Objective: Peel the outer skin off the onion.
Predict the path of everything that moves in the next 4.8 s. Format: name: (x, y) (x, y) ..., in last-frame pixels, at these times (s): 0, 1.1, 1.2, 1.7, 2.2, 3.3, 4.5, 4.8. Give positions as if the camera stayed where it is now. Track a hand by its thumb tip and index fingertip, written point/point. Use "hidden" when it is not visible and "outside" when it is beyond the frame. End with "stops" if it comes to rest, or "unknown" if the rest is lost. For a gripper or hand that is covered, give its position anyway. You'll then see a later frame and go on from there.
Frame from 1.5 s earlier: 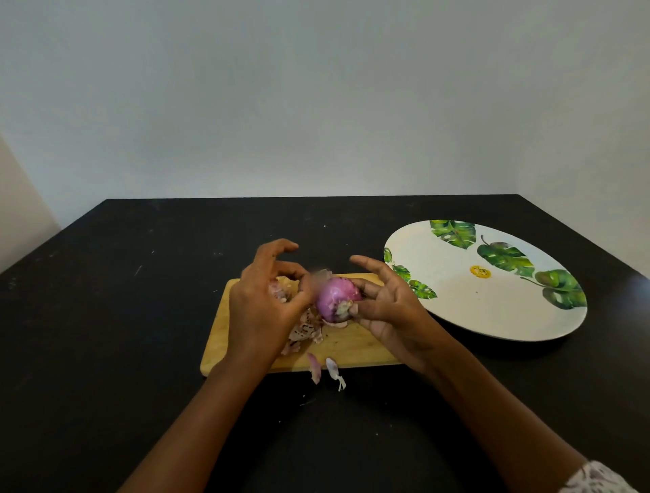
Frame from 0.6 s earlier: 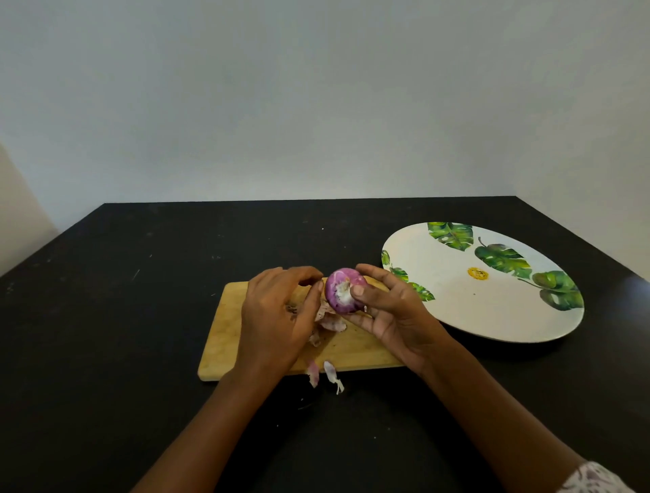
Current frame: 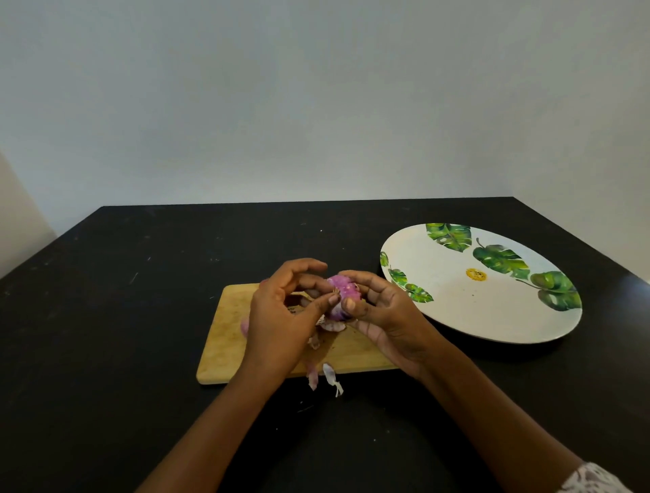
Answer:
left hand: (337, 292)/(329, 265) (340, 290)/(319, 262) (336, 287)/(316, 279) (318, 279)/(317, 311) (299, 264)/(303, 304) (327, 290)/(334, 283) (329, 304)/(326, 284) (318, 308)/(322, 293)
right hand: (341, 304)/(335, 276) (347, 283)/(324, 286) (349, 285)/(330, 283) (342, 290)/(321, 285) (353, 277)/(333, 278) (351, 282)/(332, 278) (341, 282)/(324, 284) (350, 279)/(332, 278)

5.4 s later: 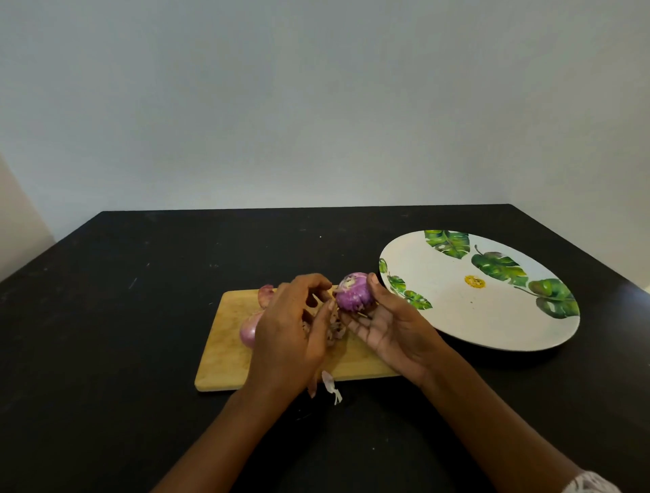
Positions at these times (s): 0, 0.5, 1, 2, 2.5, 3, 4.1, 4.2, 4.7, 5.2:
purple onion: (354, 292) (348, 299) (349, 297) (349, 295) (346, 300) (346, 299) (337, 303) (337, 303) (346, 293) (362, 289)
left hand: (335, 302)/(334, 282) (324, 305)/(328, 291) (325, 302)/(328, 302) (325, 292)/(322, 279) (333, 300)/(331, 274) (335, 309)/(335, 282) (313, 315)/(331, 301) (312, 314)/(331, 300) (315, 313)/(333, 309) (323, 305)/(327, 295)
right hand: (366, 278)/(347, 279) (357, 281)/(335, 284) (359, 276)/(336, 282) (356, 281)/(342, 282) (343, 312)/(339, 278) (334, 311)/(341, 276) (341, 284)/(323, 292) (339, 283)/(320, 293) (356, 269)/(332, 285) (379, 267)/(349, 283)

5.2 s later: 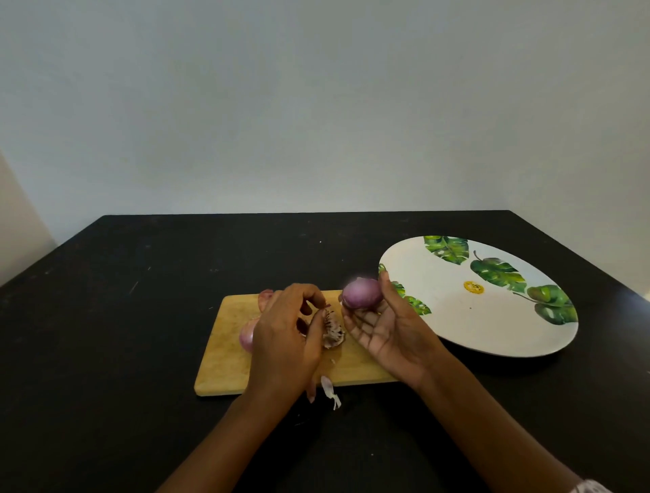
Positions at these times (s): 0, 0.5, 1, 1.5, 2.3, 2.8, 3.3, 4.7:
purple onion: (362, 294) (349, 302) (342, 307) (341, 311) (342, 306) (343, 308) (371, 287) (349, 305)
left hand: (323, 310)/(326, 300) (347, 323)/(333, 277) (343, 326)/(339, 288) (345, 326)/(349, 306) (335, 325)/(332, 288) (334, 322)/(342, 308) (330, 319)/(339, 310) (339, 317)/(344, 277)
right hand: (379, 272)/(349, 288) (364, 278)/(335, 292) (353, 285)/(329, 299) (350, 287)/(322, 300) (354, 283)/(328, 297) (352, 285)/(325, 300) (388, 270)/(364, 279) (343, 305)/(337, 288)

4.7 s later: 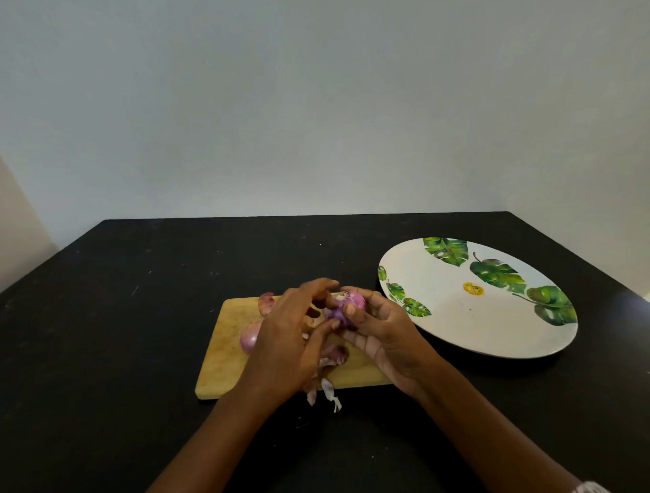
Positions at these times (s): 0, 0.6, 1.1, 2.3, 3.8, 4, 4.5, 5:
purple onion: (348, 308) (336, 325) (355, 306) (337, 314) (339, 311) (340, 312) (340, 312) (358, 298)
left hand: (338, 319)/(343, 280) (337, 328)/(340, 327) (339, 335)/(350, 319) (339, 331)/(337, 287) (339, 328)/(326, 272) (334, 324)/(330, 293) (334, 321)/(332, 319) (330, 313)/(326, 301)
right hand: (342, 308)/(336, 291) (329, 302)/(317, 314) (357, 282)/(345, 295) (341, 299)/(328, 303) (344, 295)/(332, 301) (345, 297)/(329, 304) (348, 294)/(329, 304) (372, 278)/(354, 289)

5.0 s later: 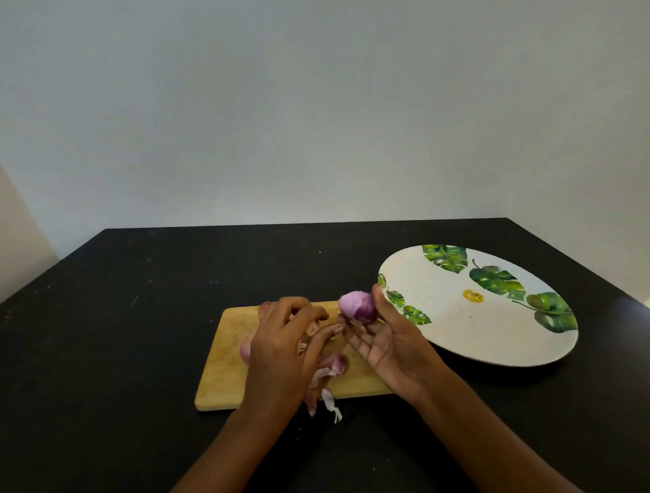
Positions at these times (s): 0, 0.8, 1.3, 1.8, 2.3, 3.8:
purple onion: (357, 307) (339, 321) (337, 322) (340, 326) (339, 325) (335, 321)
left hand: (330, 323)/(326, 311) (337, 333)/(335, 298) (330, 334)/(341, 320) (333, 339)/(343, 323) (335, 344)/(338, 302) (331, 330)/(327, 312)
right hand: (372, 286)/(354, 298) (332, 324)/(333, 303) (328, 333)/(332, 303) (330, 337)/(330, 309) (333, 330)/(329, 311) (341, 311)/(322, 316)

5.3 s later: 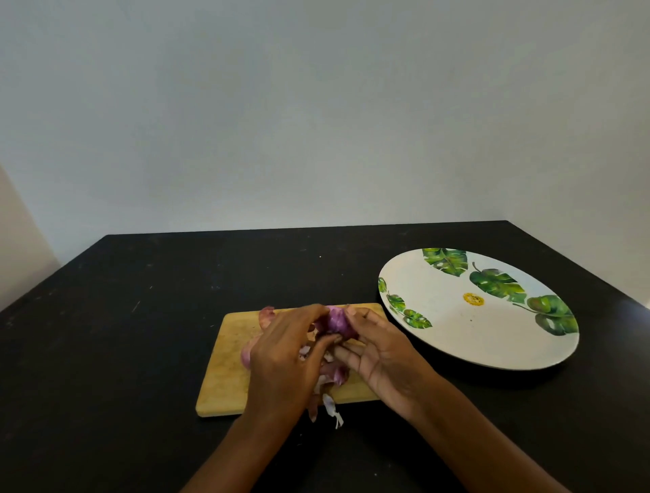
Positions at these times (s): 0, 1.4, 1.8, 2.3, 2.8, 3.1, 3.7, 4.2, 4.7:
purple onion: (337, 322) (336, 317) (345, 316) (340, 332) (341, 336) (341, 318) (335, 329) stops
left hand: (337, 333)/(325, 302) (327, 328)/(321, 309) (332, 326)/(322, 311) (335, 338)/(341, 315) (333, 341)/(336, 326) (324, 332)/(333, 323) (351, 342)/(337, 304) (336, 344)/(337, 306) (332, 345)/(337, 311)
right hand: (344, 309)/(331, 309) (347, 304)/(329, 309) (353, 304)/(344, 304) (337, 327)/(337, 313) (335, 330)/(334, 317) (350, 306)/(336, 314) (340, 318)/(335, 313) (340, 323)/(332, 313) (338, 332)/(332, 320)

